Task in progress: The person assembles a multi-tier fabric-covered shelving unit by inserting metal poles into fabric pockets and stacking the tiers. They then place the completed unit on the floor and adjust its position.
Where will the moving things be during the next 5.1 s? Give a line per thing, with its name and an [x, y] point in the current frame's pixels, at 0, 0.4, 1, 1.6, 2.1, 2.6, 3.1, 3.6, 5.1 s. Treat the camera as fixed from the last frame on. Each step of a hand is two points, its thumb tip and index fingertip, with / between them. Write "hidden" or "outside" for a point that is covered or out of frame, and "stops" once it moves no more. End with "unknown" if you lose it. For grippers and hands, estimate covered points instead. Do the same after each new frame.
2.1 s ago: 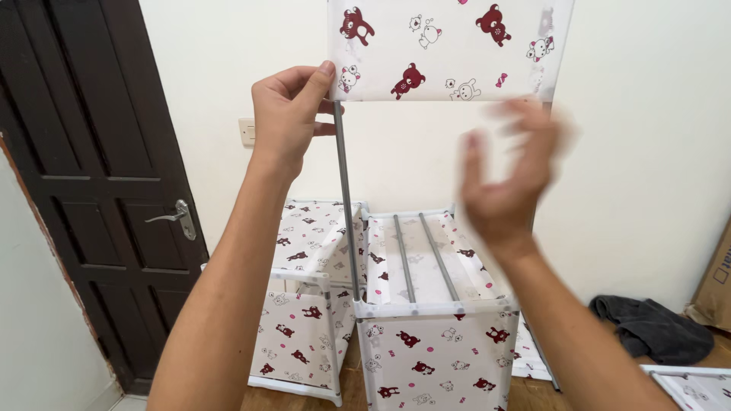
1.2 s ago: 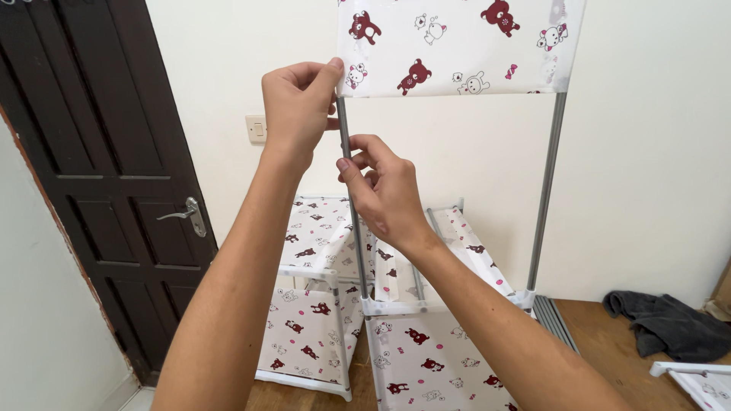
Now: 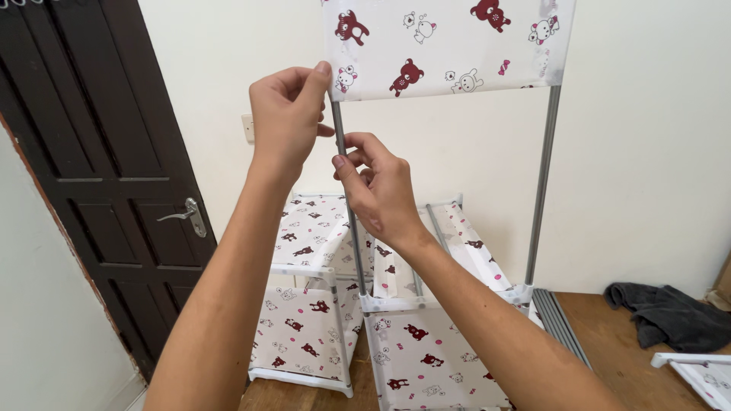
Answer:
bear-print fabric shelf unit: [434, 322] [434, 322] [434, 322] [434, 322] [434, 322] [436, 355] [428, 350] [492, 343] [455, 334]
bear-print fabric panel: [448, 38] [442, 41] [425, 64] [435, 193] [439, 217] [436, 216] [430, 221] [378, 212] [469, 190]
left hand: [325, 63]/[333, 87] [332, 80]/[337, 101] [330, 151]/[329, 163] [354, 285]/[347, 287] [362, 303]/[356, 305] [567, 338]/[527, 322] [530, 303]/[515, 297] [440, 319]/[439, 302] [401, 326]/[384, 312]
right hand: [335, 157]/[337, 144] [421, 146]/[416, 133] [545, 125]/[528, 141] [522, 277]/[512, 280] [522, 298]/[513, 300] [623, 337]/[600, 324] [640, 358]/[628, 350] [608, 312]/[621, 289] [573, 383]/[588, 392]

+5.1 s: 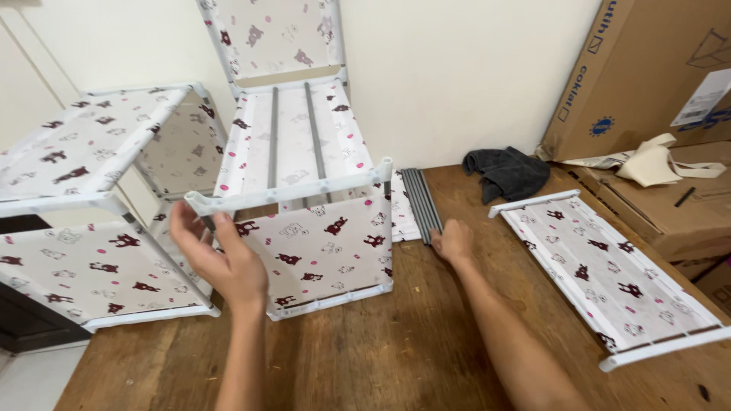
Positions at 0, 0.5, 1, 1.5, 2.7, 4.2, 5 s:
bear-print fabric shelf unit: [306, 211] [289, 220] stops
gray metal pole: hidden [437, 185] [459, 36] [422, 9] [382, 55] stops
gray metal pole: hidden hidden hidden hidden hidden [130, 81] [89, 113]
left hand: [218, 216]/[196, 205] [388, 197]/[368, 170] [392, 186]/[381, 168] [388, 182]/[377, 164] [388, 193]/[379, 173] [168, 212]/[162, 201] [181, 206]/[178, 200]
right hand: [435, 229]/[447, 233] [444, 218]/[448, 224] [411, 125]/[407, 125] [389, 127]/[388, 129] [443, 176]/[444, 173] [129, 172]/[140, 155] [144, 188]/[151, 177]

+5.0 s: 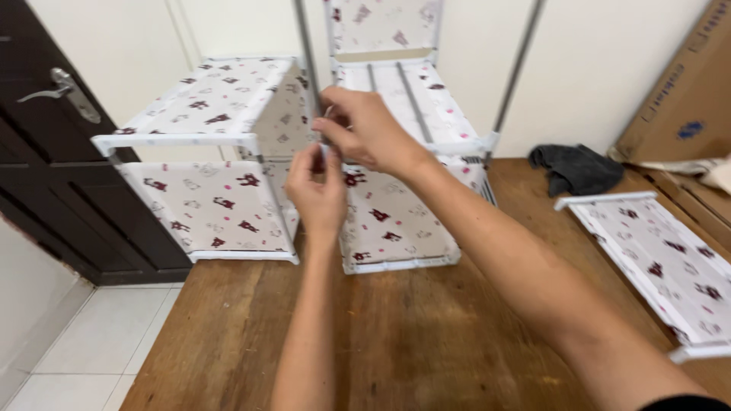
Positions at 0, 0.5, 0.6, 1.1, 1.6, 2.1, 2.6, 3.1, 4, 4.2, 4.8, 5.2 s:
bear-print fabric shelf unit: [394, 188] [394, 188] [394, 188] [391, 174] [399, 169] [393, 175] stops
gray metal pole: [307, 55] [261, 14] stops
bear-print fabric panel: [560, 178] [560, 178] [560, 178] [560, 178] [562, 120] [634, 116] outside outside outside outside outside outside
left hand: [330, 148]/[324, 144] [443, 237]/[427, 211] [467, 241]/[452, 212] [436, 235]/[430, 214] [426, 232]/[443, 206] [466, 229]/[458, 202] [561, 237]/[569, 232] [448, 129]/[444, 99] outside outside outside outside
right hand: [315, 126]/[319, 119] [514, 179]/[511, 175] [490, 208]/[488, 196] [467, 215]/[463, 206] [469, 199]/[472, 188] [565, 152]/[581, 126] [687, 146]/[705, 78] [607, 171]/[587, 133] outside outside outside outside

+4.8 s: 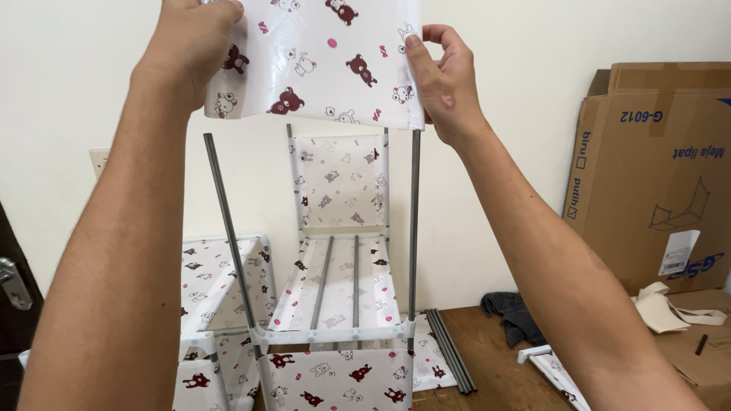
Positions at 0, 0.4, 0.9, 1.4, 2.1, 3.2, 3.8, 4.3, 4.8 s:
bear-print fabric panel: [318, 48] [314, 50] [312, 52] [310, 50] [320, 48] [357, 34] [353, 50] [355, 57] [354, 61]
left hand: [233, 12]/[236, 8] outside/[241, 20] outside/[241, 23] outside/[238, 21] outside [167, 8]/[195, 20] [222, 156]/[223, 132] [225, 159]/[229, 134] [225, 161]/[229, 136]
right hand: [411, 36]/[413, 35] [409, 36]/[411, 35] [411, 36]/[412, 34] [411, 31]/[410, 33] [406, 50]/[417, 41] [242, 74]/[227, 82] [241, 80]/[233, 77] [239, 83]/[225, 80] [236, 87]/[223, 84]

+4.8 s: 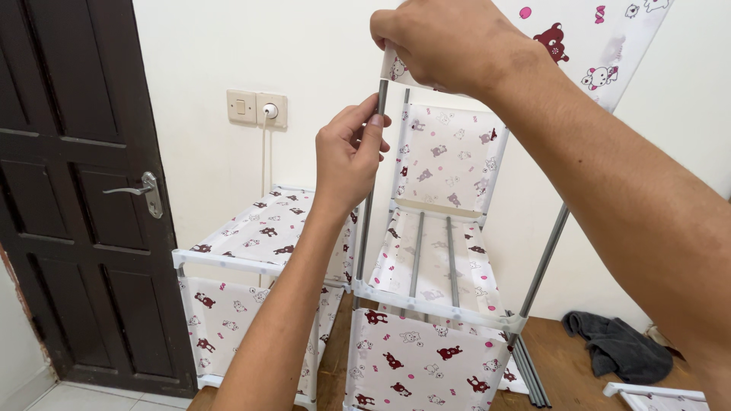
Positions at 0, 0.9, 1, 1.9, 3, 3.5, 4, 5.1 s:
gray metal pole: [559, 226] [559, 226] [559, 226] [559, 226] [559, 226] [547, 202] [546, 203] [573, 215]
gray metal pole: [370, 188] [369, 196] [376, 203] [376, 203] [376, 203] [374, 185] [372, 185] [380, 183]
bear-print fabric panel: [537, 29] [530, 36] [534, 43] [497, 78] [459, 205] [453, 197] [454, 201] [459, 210]
left hand: [379, 117]/[385, 92] [380, 110]/[381, 87] [384, 100]/[384, 95] [378, 141]/[384, 155] [360, 248]/[367, 246] [368, 160]/[376, 180] [365, 165]/[373, 187] [371, 181]/[378, 184]
right hand: [407, 43]/[393, 39] [397, 67]/[389, 63] [403, 61]/[391, 55] [580, 173]/[559, 190] [524, 294]/[512, 294] [542, 209]/[526, 232] [538, 212]/[524, 235] [538, 219]/[527, 224]

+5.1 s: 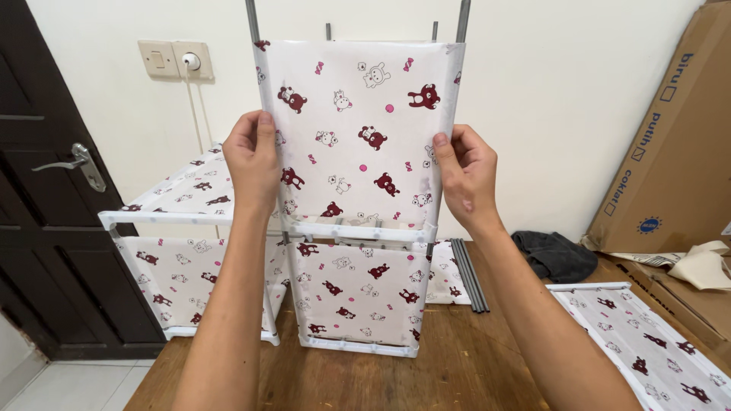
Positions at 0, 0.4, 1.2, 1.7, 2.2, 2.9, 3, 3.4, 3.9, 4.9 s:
bear-print fabric shelf unit: [360, 268] [360, 268] [360, 268] [360, 268] [360, 268] [360, 268] [360, 268] [361, 265] [359, 269] [387, 237]
bear-print fabric panel: [392, 38] [392, 38] [392, 38] [392, 38] [392, 38] hidden hidden hidden hidden [371, 143]
gray metal pole: [448, 114] [448, 114] [448, 114] [448, 114] [448, 114] [448, 114] [448, 114] [462, 113] [454, 122] [482, 101]
bear-print fabric panel: [358, 135] [361, 136] [368, 128] [354, 135] [354, 136] [364, 125] [365, 124] [363, 123] [357, 125] [365, 73]
left hand: [266, 114]/[279, 118] [303, 109]/[260, 84] [449, 25]/[450, 33] [263, 128]/[274, 121] [265, 133]/[278, 128] [277, 152]/[280, 142] [276, 152]/[282, 143] [275, 180]/[293, 180] [282, 196]/[292, 194] [258, 213]/[286, 205]
right hand: [438, 135]/[431, 142] [433, 211]/[427, 201] [423, 238]/[430, 241] [416, 239]/[426, 242] [417, 239]/[418, 236] [440, 208]/[433, 202] [445, 205]/[438, 200] [441, 212]/[429, 215] [437, 219]/[429, 214] [471, 180]/[458, 169]

